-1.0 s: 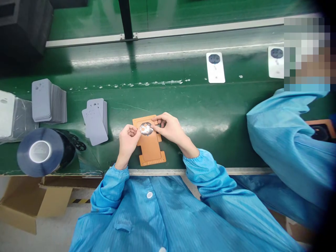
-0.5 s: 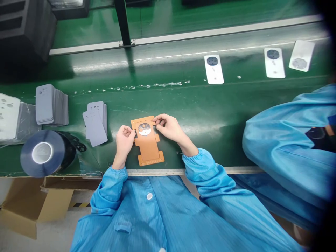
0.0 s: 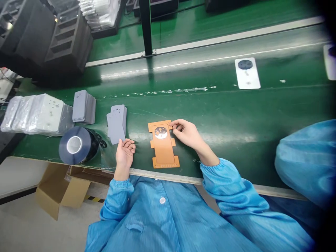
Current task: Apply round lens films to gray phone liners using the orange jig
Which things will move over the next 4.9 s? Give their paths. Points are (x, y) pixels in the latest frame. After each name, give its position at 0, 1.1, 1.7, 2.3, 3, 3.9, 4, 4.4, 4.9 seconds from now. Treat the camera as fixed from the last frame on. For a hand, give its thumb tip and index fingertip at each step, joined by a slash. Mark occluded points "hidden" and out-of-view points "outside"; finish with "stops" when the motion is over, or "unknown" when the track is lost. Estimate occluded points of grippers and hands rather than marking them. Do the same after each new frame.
round black lens film: (161, 132) hidden hidden hidden hidden (143, 133) (139, 132) (150, 88) (156, 77)
gray and white phone liner: (116, 128) (164, 144) (163, 144) (161, 144) (162, 142) (144, 145) (141, 143) (151, 96) (157, 84)
left hand: (120, 136)/(129, 141) (169, 166)/(175, 176) (165, 169)/(171, 156) (163, 167)/(171, 158) (163, 168)/(171, 159) (145, 147)/(142, 141) (142, 146)/(140, 139) (117, 145)/(118, 143) (102, 161)/(100, 158)
right hand: (176, 131)/(170, 127) (168, 128)/(165, 120) (166, 129)/(158, 126) (163, 138)/(157, 131) (166, 144)/(165, 133) (158, 155)/(155, 142) (155, 156)/(152, 141) (162, 103)/(162, 98) (166, 91)/(167, 90)

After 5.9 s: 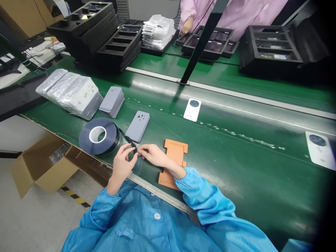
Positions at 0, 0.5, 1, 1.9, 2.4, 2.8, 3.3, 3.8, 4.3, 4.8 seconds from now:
round black lens film: (133, 148) (136, 152) (177, 154) stops
gray and white phone liner: (138, 126) (138, 126) (138, 126) (138, 126) (138, 126) (138, 126) (138, 126) (137, 124) (165, 138) (207, 150)
left hand: (135, 153)/(135, 149) (130, 149)/(130, 148) (165, 153)/(164, 151) (170, 150)/(166, 149) (169, 151)/(166, 149) (170, 151)/(166, 150) (170, 149)/(164, 148) (138, 134)/(147, 141) (167, 159)/(172, 167) (171, 164)/(171, 154)
right hand: (140, 152)/(136, 155) (148, 149)/(145, 152) (184, 154)/(181, 152) (183, 151)/(179, 149) (183, 150)/(181, 148) (183, 152)/(184, 149) (185, 154)/(184, 153) (185, 151)/(184, 149) (185, 146)/(185, 136) (220, 150)/(229, 135)

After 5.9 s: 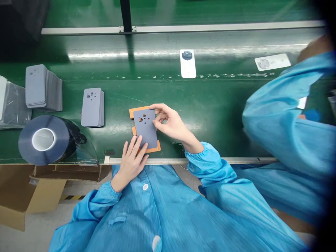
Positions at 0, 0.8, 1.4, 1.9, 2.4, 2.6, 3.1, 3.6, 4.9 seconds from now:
round black lens film: hidden hidden hidden hidden hidden (126, 120) (127, 82) (140, 54) (157, 49)
gray and white phone liner: (145, 129) (145, 129) (143, 126) (142, 127) (140, 131) (128, 134) (130, 94) (142, 64) (159, 59)
left hand: (145, 155)/(148, 144) (143, 153)/(149, 145) (143, 153)/(148, 144) (143, 153)/(148, 144) (136, 140)/(134, 131) (128, 134)/(129, 130) (103, 133)/(103, 128) (90, 155)/(90, 153) unknown
right hand: (154, 123)/(149, 110) (151, 124)/(146, 109) (139, 131)/(135, 121) (143, 129)/(140, 117) (146, 130)/(141, 120) (140, 138)/(133, 132) (141, 102)/(139, 94) (152, 71)/(149, 67) (94, 143)/(96, 141)

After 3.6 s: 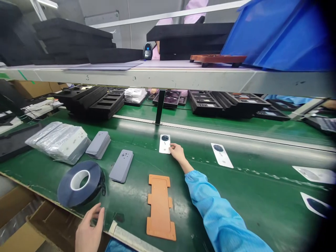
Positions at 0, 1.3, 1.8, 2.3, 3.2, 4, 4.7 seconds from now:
round black lens film: (165, 138) (197, 157) stops
gray and white phone liner: (165, 143) (199, 161) stops
round black lens film: hidden hidden hidden (132, 193) (158, 191) (159, 186) (159, 186)
right hand: (171, 149)/(169, 145) (113, 196)/(114, 194) unknown

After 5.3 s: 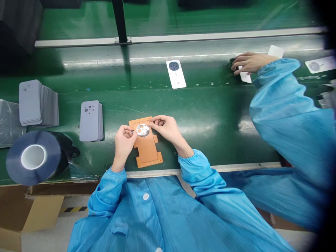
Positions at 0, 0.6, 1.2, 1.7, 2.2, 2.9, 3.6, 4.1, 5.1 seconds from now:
gray and white phone liner: (90, 120) (90, 120) (90, 120) (111, 124) (145, 136) (145, 143) (143, 144) (143, 143) (149, 131)
left hand: (137, 133)/(132, 131) (136, 132)/(131, 131) (90, 132)/(110, 134) (122, 141)/(129, 140) (144, 166)/(146, 169) (147, 165)/(152, 154) stops
right hand: (149, 125)/(150, 122) (153, 129)/(148, 124) (153, 129)/(148, 124) (149, 123)/(148, 118) (155, 130)/(149, 112) (150, 132)/(143, 125) (144, 134)/(137, 126) (141, 133)/(136, 123) (149, 146)/(144, 140)

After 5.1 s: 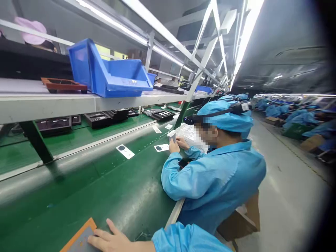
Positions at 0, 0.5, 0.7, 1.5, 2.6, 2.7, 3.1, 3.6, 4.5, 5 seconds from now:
round black lens film: hidden hidden hidden (46, 213) (35, 203) stops
gray and white phone liner: (84, 242) (73, 236) (68, 234) (53, 225) (40, 209) stops
round black lens film: hidden hidden hidden hidden hidden hidden outside hidden (78, 247) (79, 248)

